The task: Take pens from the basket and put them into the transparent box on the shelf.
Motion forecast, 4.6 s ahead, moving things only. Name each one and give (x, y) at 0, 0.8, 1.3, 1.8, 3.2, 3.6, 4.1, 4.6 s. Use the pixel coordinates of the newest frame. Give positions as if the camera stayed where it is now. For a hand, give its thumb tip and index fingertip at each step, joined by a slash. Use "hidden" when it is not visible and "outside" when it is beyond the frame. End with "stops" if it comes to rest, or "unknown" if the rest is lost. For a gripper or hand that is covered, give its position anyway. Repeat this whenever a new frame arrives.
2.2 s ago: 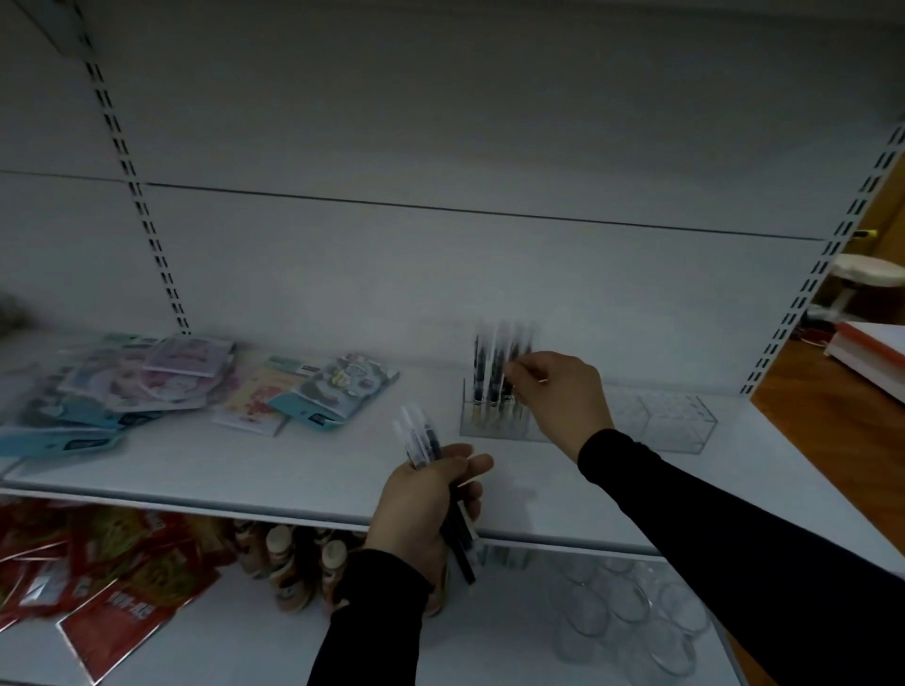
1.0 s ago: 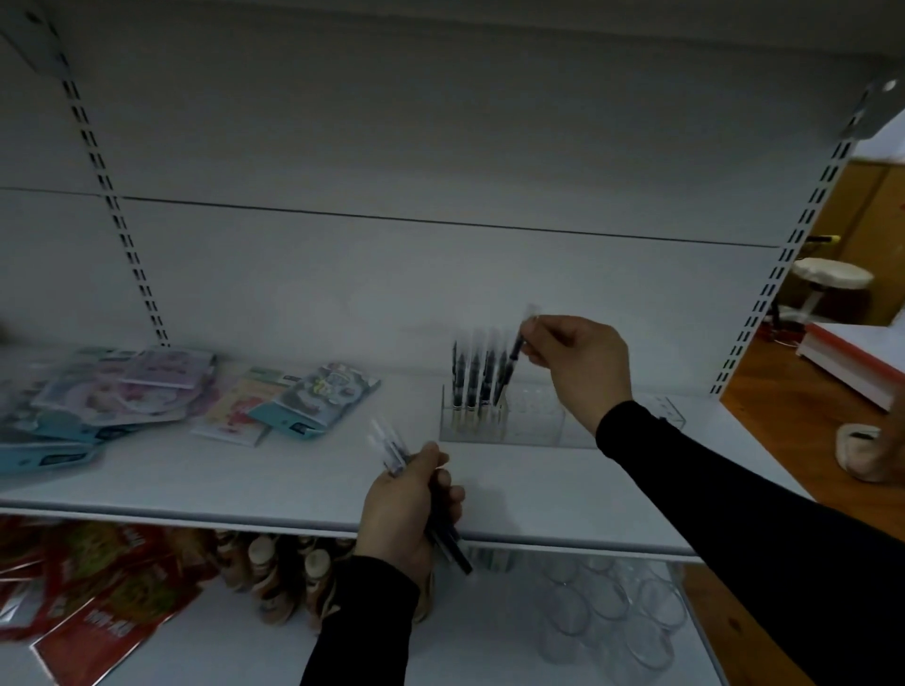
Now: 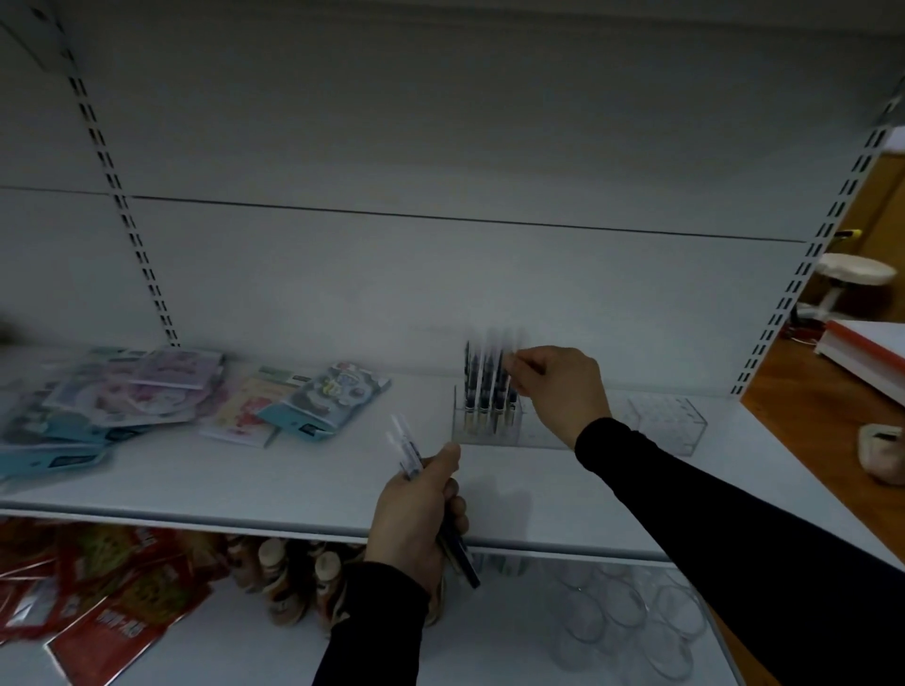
small bunch of black pens: (433, 498) (465, 466) (457, 453) (459, 454) (477, 463) (469, 455) stops
black pen with clear cap: hidden (482, 456) (542, 356) (524, 376) hidden hidden hidden hidden
black pen with clear cap: hidden hidden hidden hidden (539, 407) (568, 339) (536, 353) (528, 375)
left hand: (460, 444)/(450, 466) (502, 458)/(480, 475) (476, 441)/(456, 474) (483, 444)/(459, 473) (501, 442)/(493, 472) (476, 467)/(480, 473) (480, 449)/(492, 448) (483, 442)/(490, 431)
right hand: (512, 359)/(512, 386) (477, 435)/(487, 458) (567, 308)/(564, 312) (539, 343)/(533, 343) (558, 367)/(541, 378) (584, 311)/(575, 314) (547, 327)/(539, 335) (541, 351)/(543, 350)

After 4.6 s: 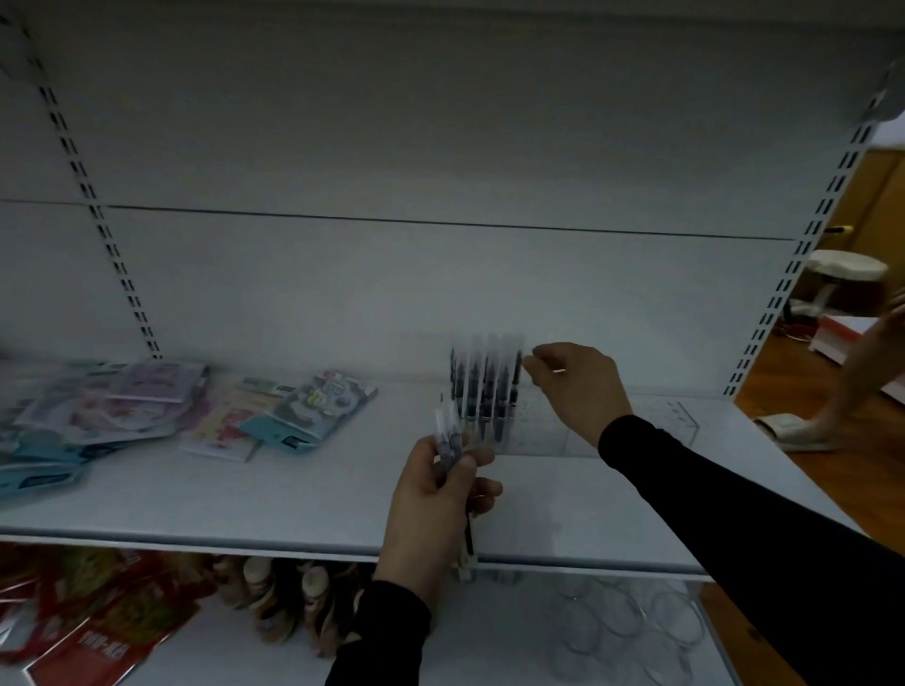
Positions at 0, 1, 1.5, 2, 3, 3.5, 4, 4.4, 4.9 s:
black pen with clear cap: hidden (547, 392) (545, 352) (530, 385) stops
black pen with clear cap: hidden (436, 503) (448, 492) (452, 491) (549, 481) (585, 358) (551, 356) (543, 383) (538, 384)
left hand: (468, 452)/(475, 442) (444, 460)/(453, 458) (446, 452)/(449, 447) (450, 451)/(452, 444) (557, 481)/(537, 466) (450, 460)/(416, 424) (460, 475)/(419, 434) stops
right hand: (528, 357)/(531, 355) (561, 351)/(561, 357) (557, 320)/(555, 323) (535, 357)/(533, 360) (571, 423)/(567, 435) (609, 313)/(605, 325) (564, 317)/(560, 326) (552, 351)/(550, 359) (563, 364)/(562, 377)

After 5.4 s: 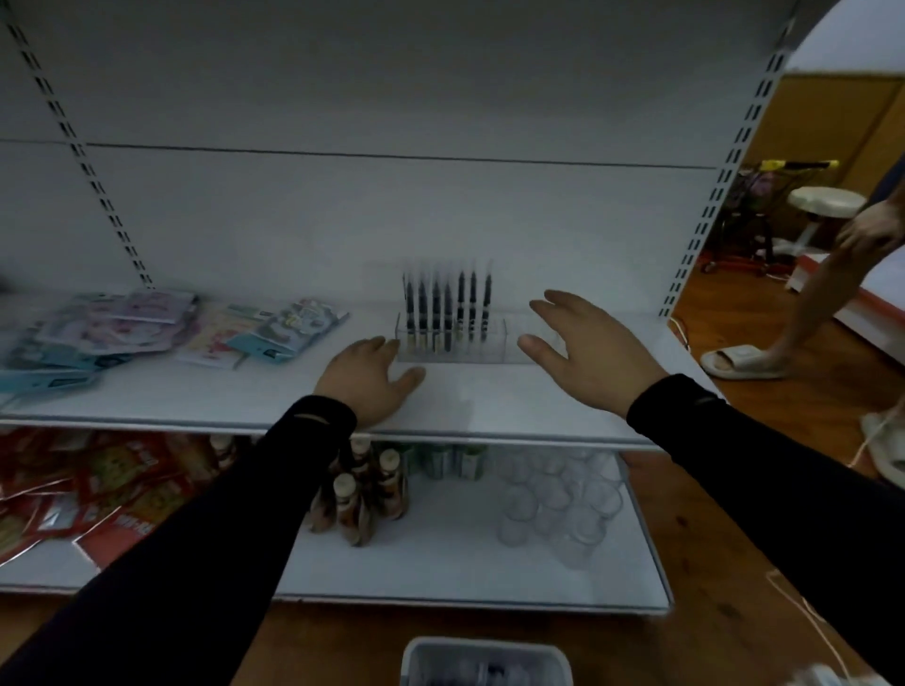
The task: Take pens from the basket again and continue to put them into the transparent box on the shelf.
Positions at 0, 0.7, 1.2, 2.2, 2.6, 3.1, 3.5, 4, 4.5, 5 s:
large bunch of black pens: hidden hidden hidden outside (492, 672) (456, 542) (400, 408) (393, 369) (404, 365) (413, 368)
black pen with clear cap: hidden hidden hidden hidden hidden (537, 542) (531, 383) (509, 277) (505, 277) (498, 302)
left hand: (423, 365)/(393, 335) (486, 626)/(465, 588) outside outside outside/(500, 670) (481, 560)/(478, 522) (425, 412)/(417, 405) (414, 364)/(407, 358) (424, 361)/(417, 355) (434, 365)/(428, 356)
right hand: (525, 338)/(534, 298) (524, 615)/(534, 591) (518, 681)/outside outside (506, 659)/(493, 671) (535, 506)/(530, 521) (539, 357)/(534, 364) (517, 257)/(516, 263) (511, 264)/(511, 268) (504, 294)/(507, 298)

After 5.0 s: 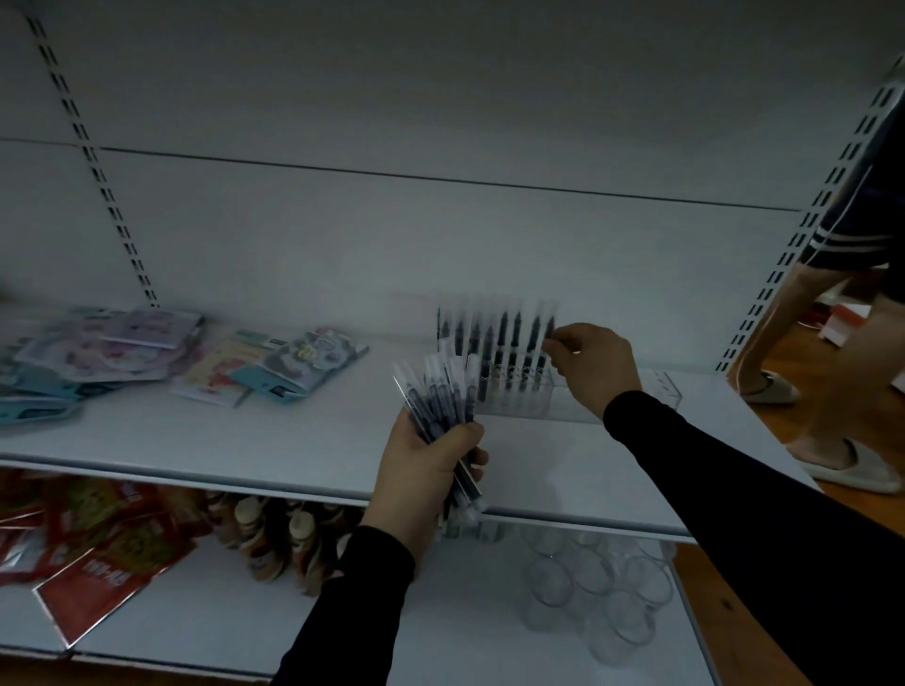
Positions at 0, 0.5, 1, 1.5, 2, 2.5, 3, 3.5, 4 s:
large bunch of black pens: (447, 426) (459, 438) (439, 441) (426, 434) (425, 430) (437, 433) (461, 440) (432, 432) (422, 429)
black pen with clear cap: hidden (489, 406) (527, 368) (518, 321) (502, 350) hidden hidden hidden hidden
black pen with clear cap: hidden hidden hidden hidden hidden hidden (491, 419) (545, 322) (519, 343)
left hand: (474, 425)/(465, 411) (490, 436)/(485, 412) (469, 435)/(459, 423) (457, 423)/(443, 418) (454, 421)/(441, 418) (467, 429)/(456, 418) (491, 437)/(484, 412) (460, 425)/(448, 418) (449, 421)/(436, 418)
right hand: (552, 339)/(553, 342) (496, 388)/(495, 409) (547, 325)/(537, 347) (530, 289)/(528, 293) (511, 324)/(509, 331) (509, 345)/(509, 366) (494, 395)/(490, 415) (561, 288)/(551, 302) (529, 313)/(527, 336)

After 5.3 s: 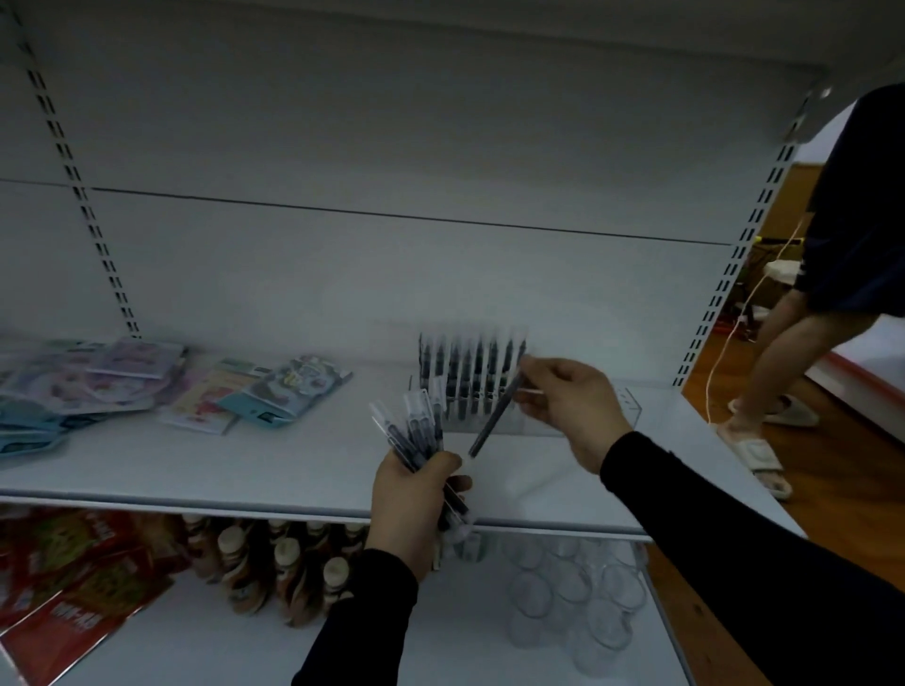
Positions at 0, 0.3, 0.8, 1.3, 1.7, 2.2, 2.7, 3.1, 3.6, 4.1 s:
black pen with clear cap: (499, 409) (530, 353) (514, 353) (509, 374) hidden hidden hidden hidden hidden hidden
black pen with clear cap: hidden hidden hidden hidden (469, 419) (520, 383) (530, 350) (522, 370) hidden hidden
left hand: (454, 453)/(447, 451) (449, 453)/(441, 450) (440, 447)/(433, 447) (444, 443)/(438, 441) (473, 450)/(468, 439) (464, 447)/(460, 447) (448, 440)/(444, 444) (450, 439)/(441, 446) (469, 447)/(459, 448) (450, 439)/(449, 446)
right hand: (523, 358)/(515, 372) (545, 314)/(539, 323) (519, 318)/(520, 326) (511, 344)/(520, 367) (476, 389)/(477, 419) (538, 334)/(537, 350) (545, 315)/(539, 335) (529, 347)/(528, 368) (477, 395)/(477, 414) (527, 339)/(523, 355)

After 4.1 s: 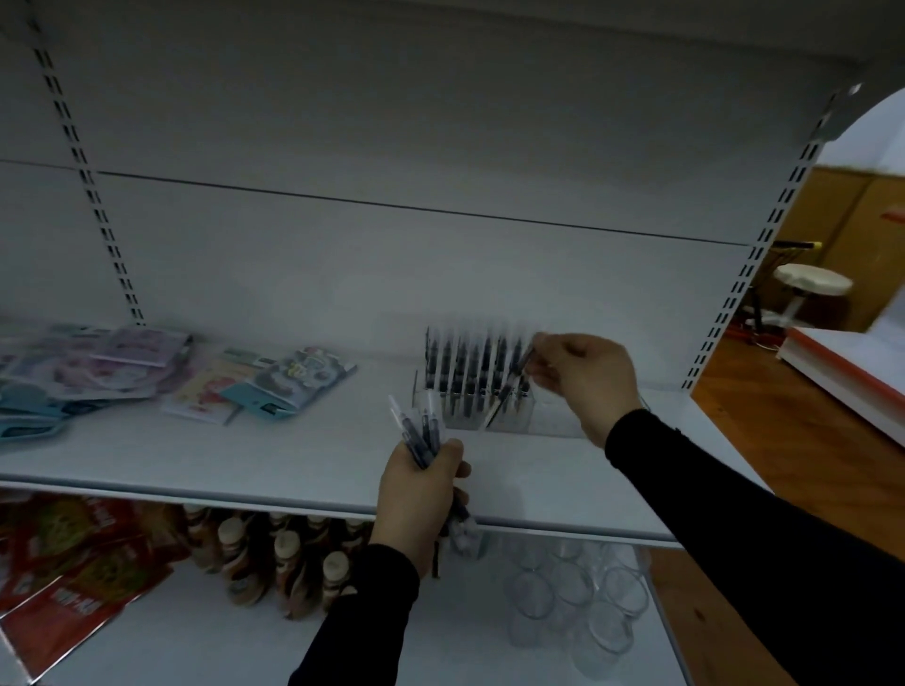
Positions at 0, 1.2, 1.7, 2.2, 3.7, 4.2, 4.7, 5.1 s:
black pen with clear cap: hidden hidden (461, 441) (520, 379) hidden hidden hidden hidden
black pen with clear cap: hidden hidden hidden hidden hidden (503, 411) (540, 346) (524, 371)
left hand: (456, 436)/(454, 443) (442, 434)/(436, 438) (476, 439)/(479, 434) (450, 440)/(449, 447) (463, 444)/(459, 446) (468, 437)/(471, 445) (449, 434)/(453, 447) (449, 432)/(451, 438)
right hand: (538, 335)/(533, 352) (499, 358)/(504, 386) (463, 424)/(462, 451) (549, 326)/(542, 359) (474, 385)/(485, 425) (529, 368)/(521, 383) (569, 315)/(557, 321) (536, 344)/(528, 357)

